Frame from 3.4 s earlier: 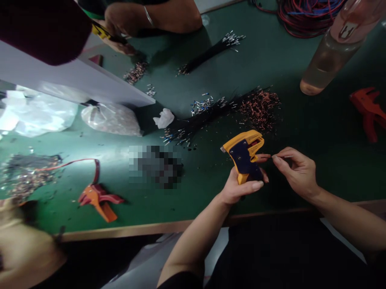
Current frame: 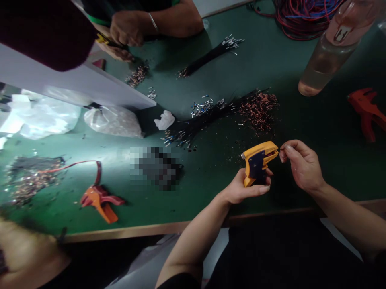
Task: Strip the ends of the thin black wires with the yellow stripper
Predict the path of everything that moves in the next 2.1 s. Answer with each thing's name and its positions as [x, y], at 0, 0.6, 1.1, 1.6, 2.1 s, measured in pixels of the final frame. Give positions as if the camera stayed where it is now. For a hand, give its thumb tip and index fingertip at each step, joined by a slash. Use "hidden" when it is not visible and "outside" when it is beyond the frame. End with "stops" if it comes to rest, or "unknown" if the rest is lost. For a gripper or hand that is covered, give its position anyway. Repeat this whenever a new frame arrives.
yellow and navy wire stripper: [257, 161] [254, 161] [233, 153] [232, 151] [250, 157]
thin black wire: [285, 148] [286, 147] [281, 156] [280, 160] [275, 168]
left hand: [269, 191]/[270, 176] [269, 180]/[257, 188] [254, 182]/[259, 161] [254, 178]/[259, 156] [268, 187]/[267, 172]
right hand: [283, 147]/[281, 152] [281, 147]/[281, 153] [273, 157]/[274, 162] [274, 159]/[272, 162] [272, 167]/[270, 171]

